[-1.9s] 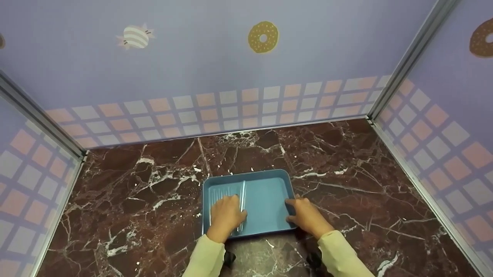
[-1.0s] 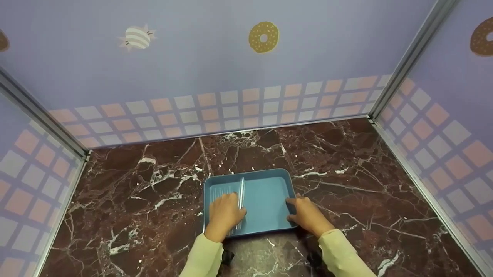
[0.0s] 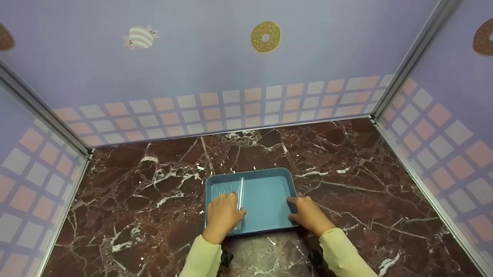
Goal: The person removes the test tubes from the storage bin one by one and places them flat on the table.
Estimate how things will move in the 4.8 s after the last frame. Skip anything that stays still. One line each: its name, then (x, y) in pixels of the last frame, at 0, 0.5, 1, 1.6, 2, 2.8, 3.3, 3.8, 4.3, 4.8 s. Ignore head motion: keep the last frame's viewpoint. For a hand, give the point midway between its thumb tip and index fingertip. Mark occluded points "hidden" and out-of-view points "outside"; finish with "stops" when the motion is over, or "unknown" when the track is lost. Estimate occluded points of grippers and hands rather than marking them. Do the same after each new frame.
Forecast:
clear test tube: (240, 203) (239, 204) (238, 203) (237, 203) (234, 204) (235, 204) (232, 203) (230, 202) (227, 202) (226, 202)
left hand: (236, 206) (233, 207) (233, 206) (232, 206) (230, 207) (230, 205) (228, 205) (226, 203) stops

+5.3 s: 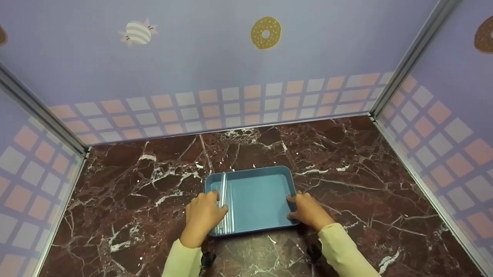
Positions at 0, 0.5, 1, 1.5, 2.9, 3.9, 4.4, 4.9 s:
clear test tube: (223, 200) (224, 199) (222, 199) (220, 199) (211, 200) (198, 200) (192, 201) (192, 203)
left hand: (220, 202) (220, 199) (219, 200) (217, 200) (208, 201) (196, 200) (191, 202) (190, 203)

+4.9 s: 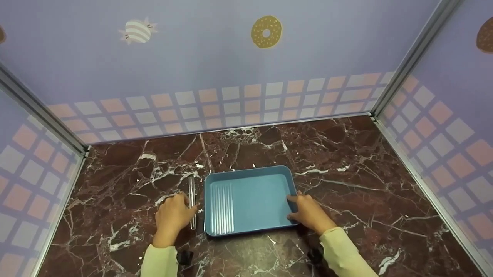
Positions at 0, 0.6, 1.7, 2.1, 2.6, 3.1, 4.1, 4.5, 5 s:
left hand: (190, 203) (193, 204) (196, 206) (197, 205) (197, 205) (196, 204) (197, 201) (200, 200) (210, 197)

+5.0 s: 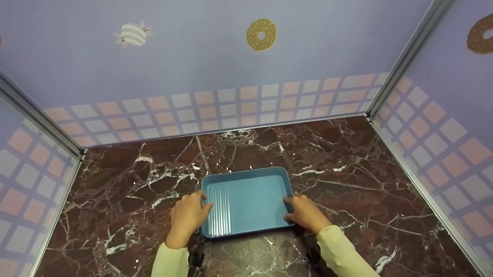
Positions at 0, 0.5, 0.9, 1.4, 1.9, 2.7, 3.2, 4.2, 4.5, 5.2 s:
left hand: (207, 199) (213, 200) (214, 200) (215, 203) (214, 202) (213, 206) stops

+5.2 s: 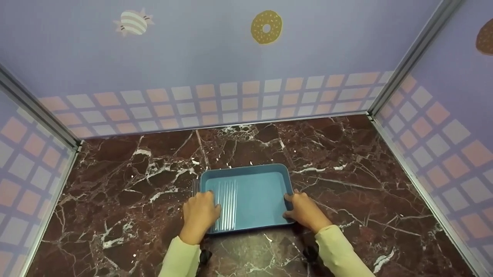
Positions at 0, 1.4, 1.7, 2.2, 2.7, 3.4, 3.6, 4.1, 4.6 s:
clear test tube: (216, 204) (209, 203) (201, 201) (192, 202) stops
left hand: (212, 202) (206, 201) (199, 195) (190, 194) (187, 194) stops

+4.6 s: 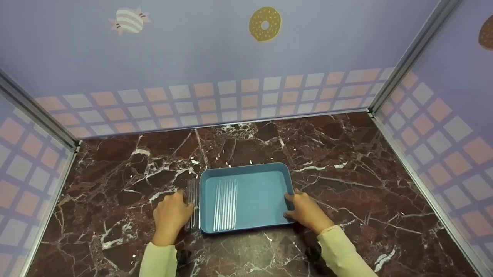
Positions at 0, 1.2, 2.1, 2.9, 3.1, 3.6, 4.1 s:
left hand: (185, 197) (184, 194) (188, 197) (192, 192) (193, 193) (195, 193) (200, 191)

